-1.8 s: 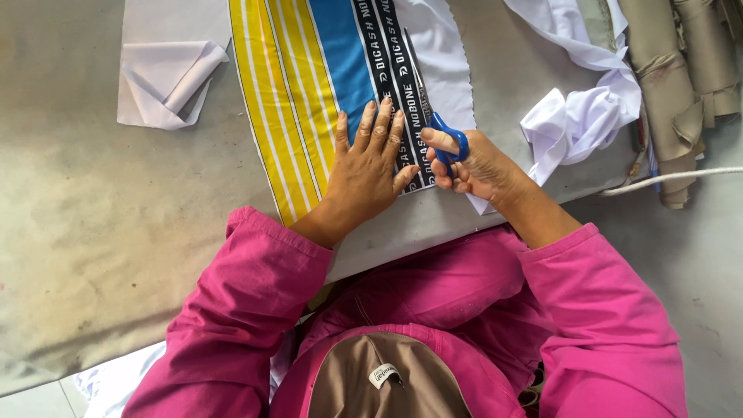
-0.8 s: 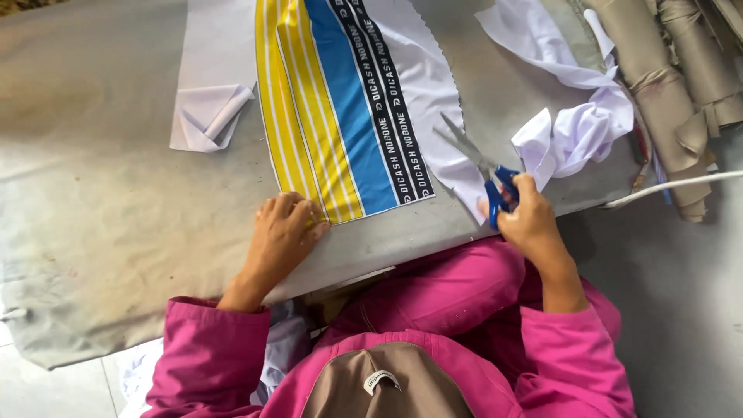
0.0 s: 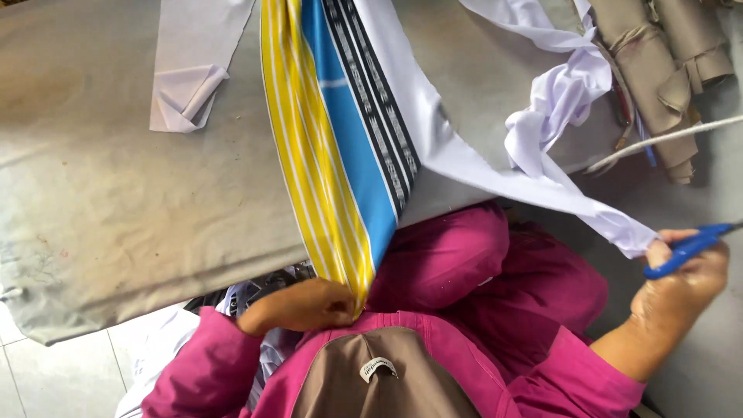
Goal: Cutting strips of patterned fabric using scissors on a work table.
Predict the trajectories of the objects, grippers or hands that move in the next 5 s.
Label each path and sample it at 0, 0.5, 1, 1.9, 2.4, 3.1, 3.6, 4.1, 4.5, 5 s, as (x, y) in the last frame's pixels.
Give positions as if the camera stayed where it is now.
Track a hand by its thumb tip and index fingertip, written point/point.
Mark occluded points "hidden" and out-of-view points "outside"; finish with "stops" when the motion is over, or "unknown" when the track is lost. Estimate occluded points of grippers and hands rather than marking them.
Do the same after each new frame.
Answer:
blue-handled scissors: (711, 236) (598, 253) (466, 235) (498, 223) (448, 201) (552, 200) (461, 228) (463, 225) (444, 201) (439, 197)
yellow, blue and black patterned fabric with white edge: (352, 145) (350, 143) (298, 145) (308, 144) (316, 137) (345, 124) stops
left hand: (346, 317)/(345, 320) (287, 109)/(267, 96) (194, 66)/(185, 51) (396, 181)/(395, 180) (354, 15)/outside (433, 127)/(428, 80) (401, 147)/(388, 106) stops
right hand: (651, 247)/(673, 240) (559, 270)/(557, 273) (454, 268)/(455, 265) (471, 241)/(481, 239) (462, 215)/(473, 203) (510, 234)/(514, 221) (467, 251)/(463, 268) (470, 245)/(466, 266) (446, 221)/(446, 238) (441, 217)/(440, 234)

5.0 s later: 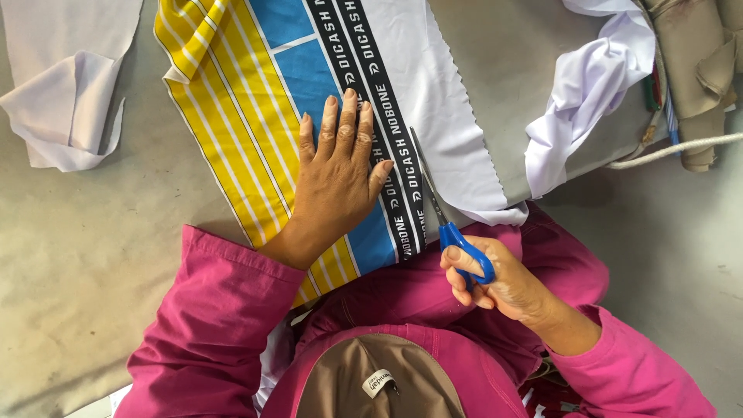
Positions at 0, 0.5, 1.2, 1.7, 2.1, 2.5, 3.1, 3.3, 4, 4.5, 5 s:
blue-handled scissors: (443, 222) (441, 223) (431, 199) (429, 202) (422, 175) (420, 175) (411, 142) (411, 142) (403, 119) (398, 112) (382, 73)
right hand: (449, 251)/(446, 266) (442, 253)/(445, 269) (431, 228)/(433, 246) (425, 229)/(431, 247) (420, 199)/(419, 221) (418, 198)/(421, 220) (407, 165)/(410, 192) (408, 165)/(412, 189) (398, 137)/(404, 167) (390, 136)/(402, 159) (377, 92)/(383, 129)

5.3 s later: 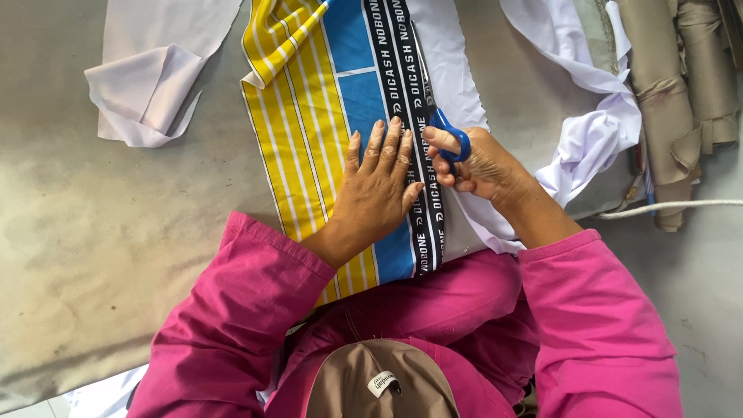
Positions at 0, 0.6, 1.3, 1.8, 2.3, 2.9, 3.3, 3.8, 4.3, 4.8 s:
blue-handled scissors: (433, 109) (432, 85) (504, 175) (635, 252) (736, 362) (589, 127) (577, 131) (580, 126) (493, 146) (494, 91)
yellow, blue and black patterned fabric with white edge: (362, 145) (362, 145) (362, 145) (349, 170) (376, 210) (372, 155) (368, 153) (363, 150) (357, 148) (308, 142)
left hand: (423, 183)/(412, 133) (422, 183)/(412, 133) (316, 147)/(277, 106) (276, 238)/(263, 229) (305, 374)/(304, 374) outside unknown
right hand: (425, 124)/(427, 152) (422, 96)/(420, 130) (500, 218)/(520, 203) (559, 269)/(576, 260) (649, 348)/(664, 346) (542, 139)/(542, 151) (531, 140)/(539, 147) (535, 138)/(540, 149) (447, 179)/(483, 164) (483, 129)/(508, 122)

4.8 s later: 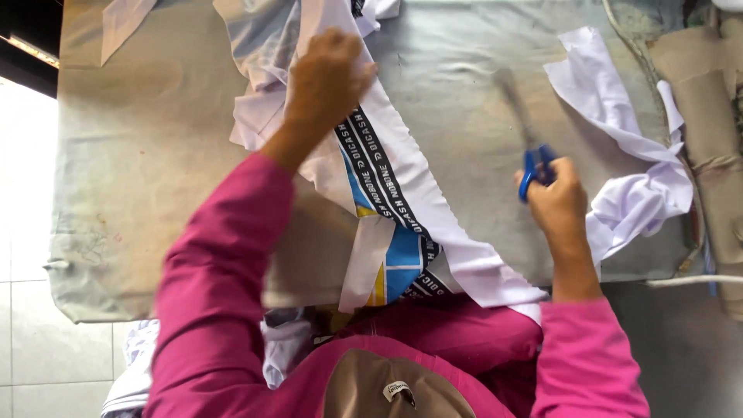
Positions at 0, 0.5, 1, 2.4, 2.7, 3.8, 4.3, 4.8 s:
blue-handled scissors: (529, 145) (558, 120) (555, 126) (533, 130) stops
yellow, blue and black patterned fabric with white edge: (366, 168) (362, 169) (343, 146) (329, 153) (365, 145) (408, 157) (389, 150) (390, 156)
left hand: (372, 66)/(355, 53) (331, 33)/(328, 23) (134, 27)/(137, 50) (278, 47)/(283, 31) outside (361, 131)/(352, 127) (329, 62)/(321, 38) (344, 102)/(328, 92)
right hand: (518, 176)/(543, 174) (544, 154)/(571, 152) (544, 159)/(576, 139) (432, 79)/(423, 72) (458, 68)/(445, 64) (462, 207)/(461, 204) (504, 169)/(503, 180) (434, 264)/(449, 256)

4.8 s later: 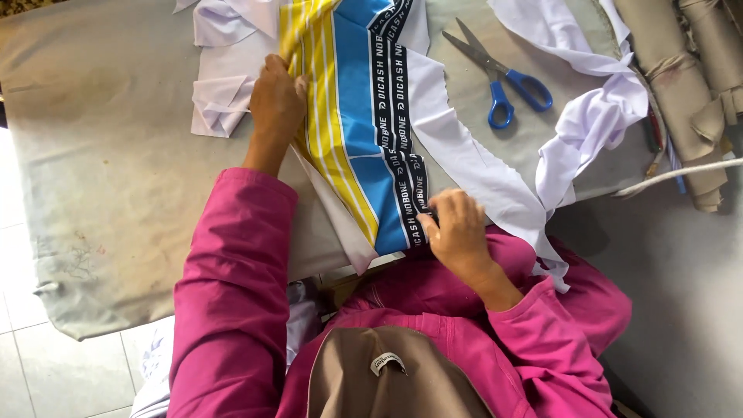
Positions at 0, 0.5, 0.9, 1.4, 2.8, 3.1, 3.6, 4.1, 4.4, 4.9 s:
blue-handled scissors: (493, 70) (493, 70) (493, 70) (493, 70) (493, 70) (505, 88) (525, 234) (490, 199) (486, 198) (483, 197)
yellow, blue and black patterned fabric with white edge: (360, 122) (353, 122) (352, 143) (369, 160) hidden (391, 161) stops
left hand: (304, 76)/(286, 69) (289, 59)/(278, 52) (296, 150)/(287, 131) (282, 67)/(278, 71) unknown
right hand: (421, 218)/(434, 207) (423, 225)/(446, 229) (479, 287)/(482, 288) (493, 188)/(499, 189) (504, 111)/(526, 94) (513, 120)/(520, 118) (540, 275)/(534, 278) (504, 234)/(500, 243) (495, 232)/(496, 240) (491, 229)/(493, 238)

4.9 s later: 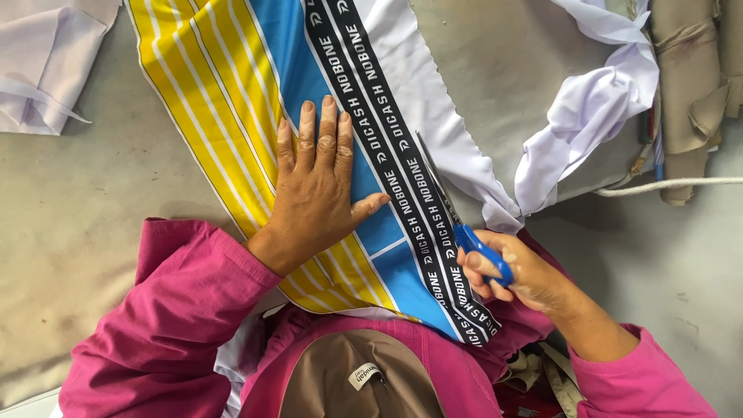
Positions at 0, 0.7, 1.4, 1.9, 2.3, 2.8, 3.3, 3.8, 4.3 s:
blue-handled scissors: (457, 222) (449, 213) (434, 189) (424, 168) (420, 160) (413, 147) (402, 129) (391, 110) (382, 89)
right hand: (463, 257)/(464, 263) (454, 245)/(468, 255) (439, 219)/(456, 231) (433, 195)/(437, 209) (429, 186)/(433, 202) (421, 175)/(429, 189) (408, 158)/(428, 172) (398, 134)/(408, 158) (387, 112)/(397, 141)

